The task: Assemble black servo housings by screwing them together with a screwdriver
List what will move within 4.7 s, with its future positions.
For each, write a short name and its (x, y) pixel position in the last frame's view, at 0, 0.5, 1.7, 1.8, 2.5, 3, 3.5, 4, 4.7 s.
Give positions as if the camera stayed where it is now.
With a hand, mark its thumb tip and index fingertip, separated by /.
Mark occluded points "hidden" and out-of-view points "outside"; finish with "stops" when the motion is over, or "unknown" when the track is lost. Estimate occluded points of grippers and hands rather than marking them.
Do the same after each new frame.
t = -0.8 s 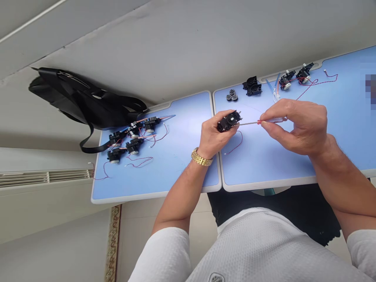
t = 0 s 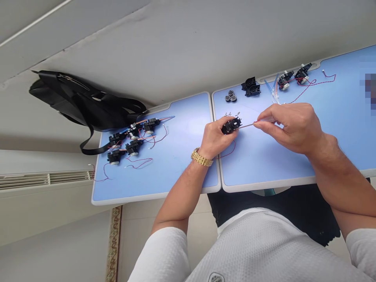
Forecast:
right hand: (254, 123)/(259, 124) (256, 121)/(260, 124) (255, 123)/(262, 124) (254, 123)/(262, 123) (257, 121)/(259, 120) (256, 121)/(261, 121) (255, 121)/(268, 125) (255, 121)/(265, 123) (256, 120)/(264, 122)

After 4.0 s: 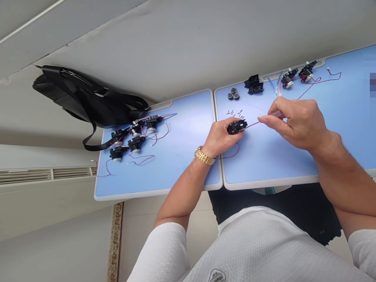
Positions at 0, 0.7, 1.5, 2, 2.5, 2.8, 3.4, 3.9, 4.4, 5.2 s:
right hand: (259, 118)/(268, 121) (259, 117)/(267, 119) (261, 117)/(260, 118) (260, 117)/(261, 118) (259, 117)/(266, 121) (259, 116)/(272, 123) (261, 116)/(267, 121) (261, 117)/(263, 118) (261, 120)/(263, 119) (262, 120)/(264, 122)

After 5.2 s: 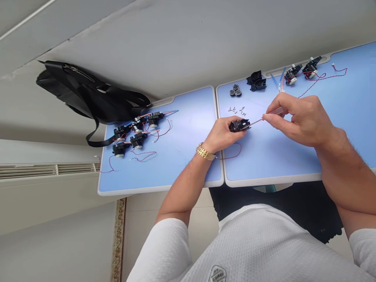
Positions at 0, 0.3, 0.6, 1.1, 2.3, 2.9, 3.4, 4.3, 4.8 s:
black servo housing with red wire: (239, 125) (240, 126) (240, 126) (240, 126) (243, 133) (247, 135) (256, 144) (261, 142) (260, 140)
clear and red screwdriver: (264, 118) (264, 119) (264, 120) (264, 120) (288, 101) (279, 99) (274, 96) (265, 112) (265, 112)
left hand: (245, 132)/(246, 127) (244, 132)/(247, 126) (244, 132)/(247, 124) (247, 133)/(248, 125) (249, 138)/(256, 128) (250, 142)/(258, 131) (255, 151)/(265, 144) (258, 149)/(263, 145) (257, 149)/(263, 146)
right hand: (263, 117)/(266, 119) (261, 118)/(269, 120) (260, 118)/(268, 120) (260, 114)/(278, 122) (296, 88)/(296, 108) (281, 88)/(289, 102) (277, 99)/(269, 95) (300, 106)/(301, 106) (302, 113)/(300, 113)

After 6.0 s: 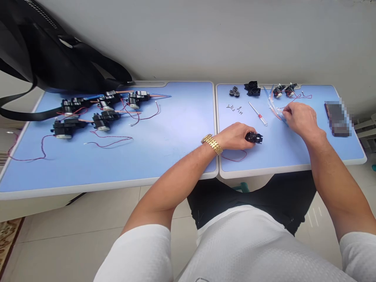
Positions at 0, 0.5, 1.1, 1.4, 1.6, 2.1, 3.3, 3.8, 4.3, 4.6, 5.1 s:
black servo housing with red wire: (254, 138) (254, 138) (253, 137) (251, 134) (247, 129) (249, 132) (252, 138) (243, 121) (248, 130) (249, 132) (249, 139)
thin clear tube with blue and orange ends: (277, 110) (278, 112) (286, 102) (299, 98) (293, 119) (276, 144) (269, 144) (263, 146) stops
left hand: (250, 144)/(254, 143) (250, 144)/(254, 143) (250, 144)/(253, 142) (247, 142)/(251, 139) (246, 138)/(249, 135) (254, 145)/(255, 141) (256, 152)/(261, 147) (250, 134)/(251, 129) (252, 142)/(247, 139) (251, 143)/(248, 141) (251, 148)/(250, 142)
right hand: (287, 114)/(283, 114) (284, 116)/(280, 117) (293, 109)/(289, 109) (304, 107)/(300, 109) (299, 123)/(293, 128) (281, 147)/(275, 151) (269, 144)/(265, 147) (267, 147)/(264, 148) (256, 148)/(260, 147) (267, 119)/(266, 121) (239, 99)/(238, 92)

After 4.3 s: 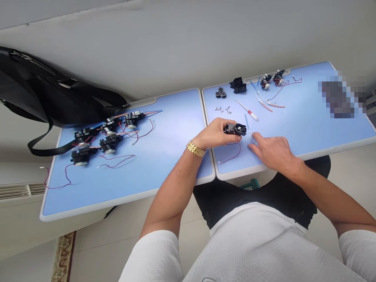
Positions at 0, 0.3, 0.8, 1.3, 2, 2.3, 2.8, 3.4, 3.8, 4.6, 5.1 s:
black servo housing with red wire: (235, 129) (237, 131) (241, 137) (238, 135) (238, 135) (237, 136) (234, 135) (237, 136) hidden hidden hidden
thin clear tube with blue and orange ends: (254, 142) (255, 142) (255, 142) (255, 142) (255, 142) (255, 142) (255, 142) (261, 143) (262, 143) (262, 140) (266, 137)
small round black cap: (224, 95) (224, 95) (224, 95) (224, 93) (259, 126) (258, 134) (257, 136) (257, 136) (256, 136) hidden hidden
left hand: (242, 141)/(237, 138) (242, 142)/(239, 140) (244, 146)/(243, 139) (239, 142)/(242, 136) (239, 141)/(243, 135) (242, 143)/(242, 136) (238, 141)/(236, 134) (247, 137)/(249, 127) (254, 140)/(257, 135) (254, 141)/(256, 140) (255, 139)/(259, 138)
right hand: (251, 145)/(256, 142) (257, 113)/(258, 115) (227, 98)/(225, 91) (225, 96)/(226, 91) (262, 129)/(259, 125) (260, 137)/(257, 135) (260, 145)/(262, 143) (265, 144)/(265, 146) (264, 143)/(263, 145) (261, 144)/(254, 128) (262, 141)/(260, 142)

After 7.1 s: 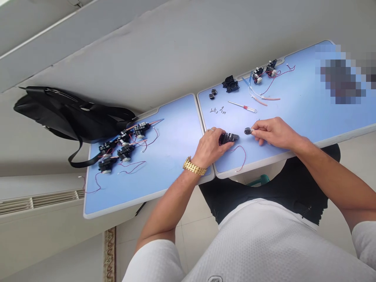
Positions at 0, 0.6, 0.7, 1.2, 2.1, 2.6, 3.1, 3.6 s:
black servo housing with red wire: (229, 138) (228, 131) (229, 130) (232, 136) (234, 140) (235, 140) (233, 141) (231, 142)
thin clear tube with blue and orange ends: (253, 131) (251, 128) (250, 128) (248, 133) (243, 140) stops
small round black cap: (248, 131) (246, 127) (245, 127) (242, 133) (238, 141) stops
left hand: (232, 143)/(225, 137) (232, 136)/(228, 127) (234, 136)/(230, 124) (236, 142)/(236, 129) (234, 144)/(240, 135) (234, 147)/(239, 133) (239, 143)/(239, 136) (238, 143)/(238, 136)
right hand: (252, 133)/(252, 137) (243, 133)/(250, 135) (244, 133)/(250, 135) (240, 141)/(248, 140) (244, 143)/(250, 148) (242, 144)/(250, 148) (245, 144)/(249, 147) (243, 140)/(252, 146)

